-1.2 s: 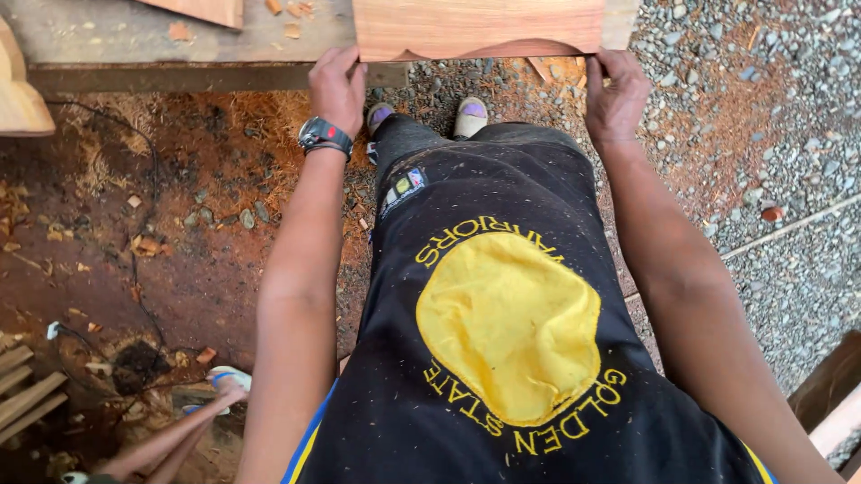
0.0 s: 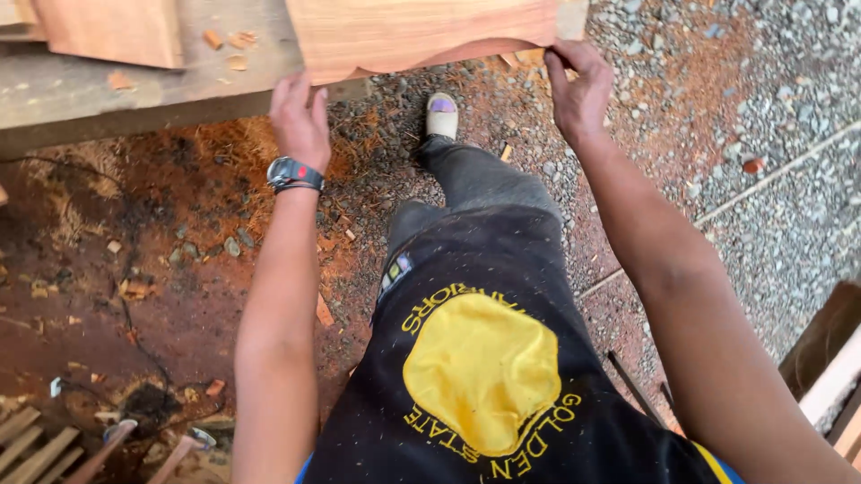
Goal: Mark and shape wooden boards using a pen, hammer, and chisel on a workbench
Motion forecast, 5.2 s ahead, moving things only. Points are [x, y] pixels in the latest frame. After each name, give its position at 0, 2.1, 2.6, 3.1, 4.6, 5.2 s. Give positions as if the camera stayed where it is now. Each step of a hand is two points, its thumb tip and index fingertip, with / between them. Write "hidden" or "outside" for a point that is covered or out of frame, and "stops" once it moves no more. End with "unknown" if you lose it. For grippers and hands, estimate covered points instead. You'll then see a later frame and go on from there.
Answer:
wooden template board with curved edges: [424, 27] hidden hidden hidden outside outside
right hand: [547, 52]/[548, 38] [568, 19]/[576, 29] unknown

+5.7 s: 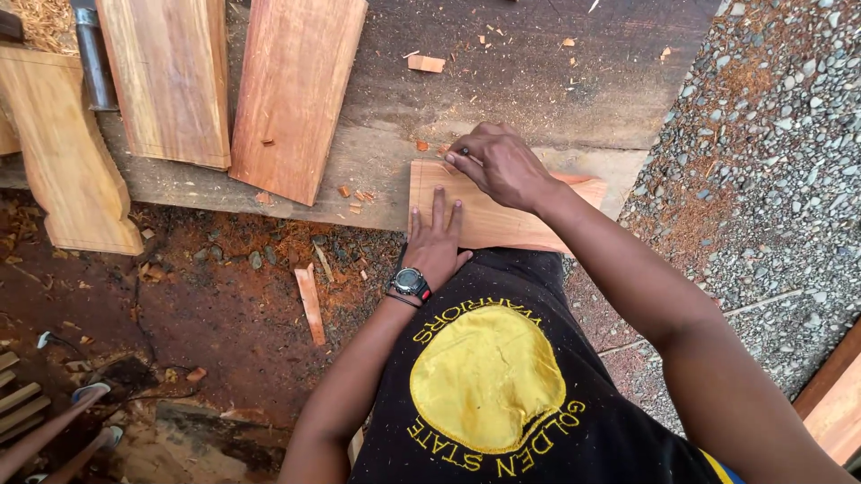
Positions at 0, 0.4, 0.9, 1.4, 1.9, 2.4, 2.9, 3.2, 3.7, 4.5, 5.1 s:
white pen with black tip: [460, 153] [446, 152] [481, 156] [505, 154] [525, 174] [525, 174] [525, 174] [589, 184] [579, 184] [633, 182] [561, 291]
left hand: [471, 254]/[459, 203] [471, 253]/[458, 204] [472, 253]/[459, 207] [472, 254]/[457, 206] [472, 255]/[456, 206] [473, 255]/[455, 205] [473, 254]/[455, 203] [477, 254]/[457, 203] [478, 254]/[456, 203] [458, 247]/[449, 204] [441, 209]/[465, 160]
right hand: [451, 158]/[452, 157] [445, 156]/[447, 156] [472, 161]/[474, 162] [506, 154]/[506, 155] [533, 179]/[529, 174] [530, 177]/[525, 173] [536, 180]/[529, 175] [595, 186]/[590, 183] [592, 178]/[590, 182] [652, 184]/[642, 179] [558, 299]/[566, 288]

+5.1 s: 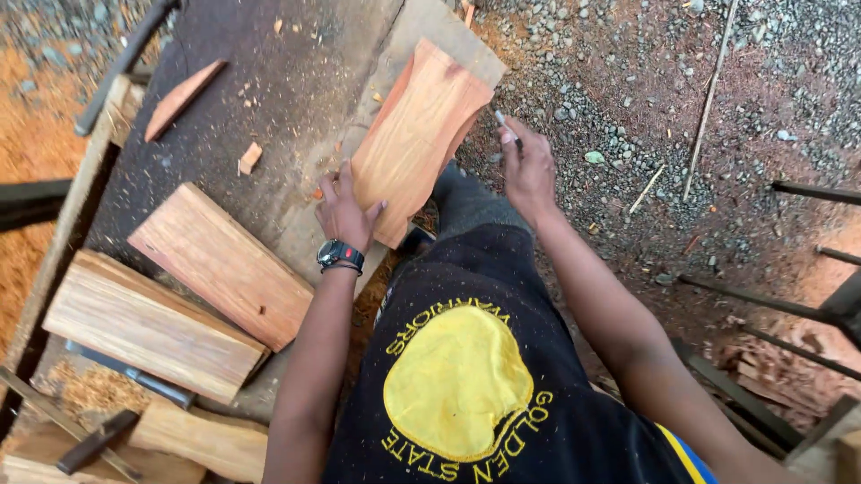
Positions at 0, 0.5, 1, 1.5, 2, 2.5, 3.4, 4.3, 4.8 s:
white pen with black tip: [506, 125] [465, 136] [448, 186] [443, 211] [489, 130] [495, 120] [433, 217] [430, 221] [421, 225]
right hand: [510, 133]/[507, 118] [473, 149]/[468, 135] [458, 193]/[448, 190] [454, 220]/[442, 209] [493, 153]/[482, 145] [497, 134]/[489, 114] [444, 230]/[433, 221] [440, 232]/[431, 224] [429, 243]/[420, 232]

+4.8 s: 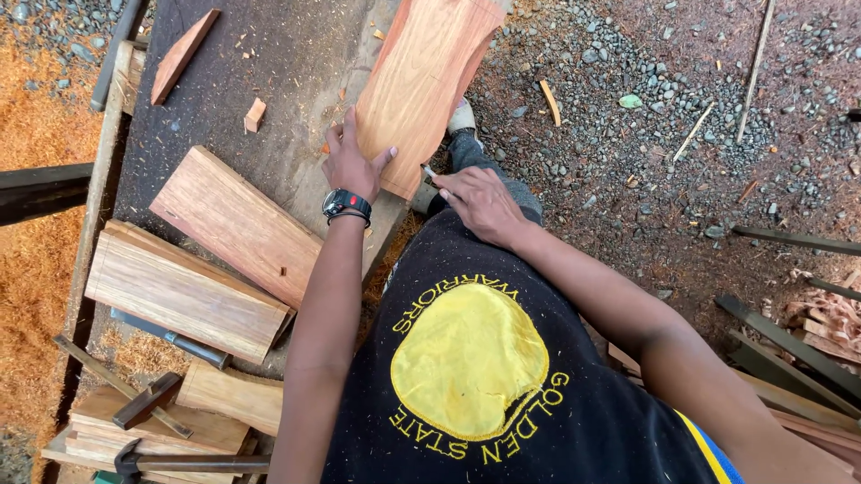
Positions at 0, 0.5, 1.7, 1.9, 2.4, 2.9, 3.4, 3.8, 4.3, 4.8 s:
wooden template board with curved edges: [418, 83] [418, 83] [418, 83] [413, 78] [307, 138] [224, 229] [223, 243] stops
white pen with black tip: [433, 175] [434, 190] [472, 127] [500, 118] [500, 64] [468, 86] [325, 195] [253, 271] [221, 213] [239, 143]
left hand: [394, 152]/[352, 108] [393, 152]/[351, 108] [420, 157]/[364, 93] [443, 149]/[390, 83] [367, 183]/[304, 167] [292, 219]/[247, 245] [344, 216]/[340, 207] [274, 276]/[277, 275] [240, 224]/[230, 223] [256, 148]/[240, 142]
right hand: [443, 193]/[433, 183] [442, 204]/[433, 193] [487, 145]/[476, 136] [504, 130]/[496, 115] [502, 72]/[495, 59] [463, 63]/[463, 73] [310, 205]/[324, 202] [341, 197]/[346, 189] [423, 151]/[430, 148] [453, 151]/[458, 154]

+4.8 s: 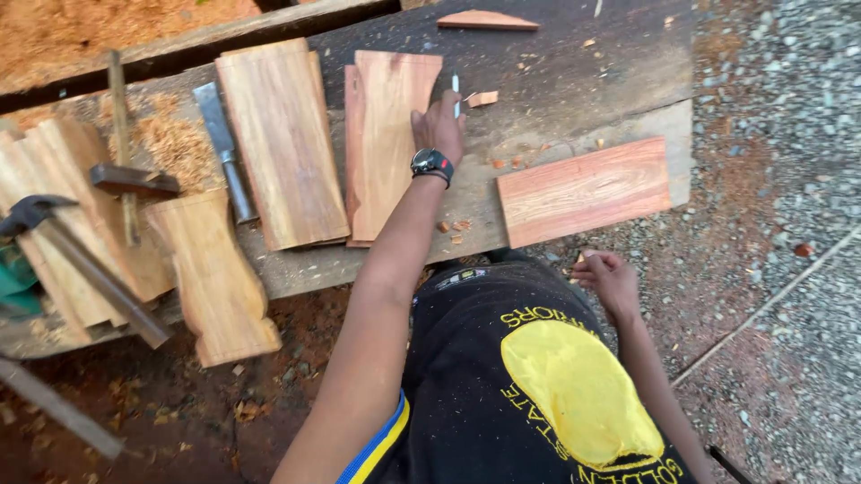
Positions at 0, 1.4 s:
left hand: [463, 114]/[460, 99] [541, 178]/[530, 167]
right hand: [587, 252]/[583, 256] [578, 104]/[584, 97]

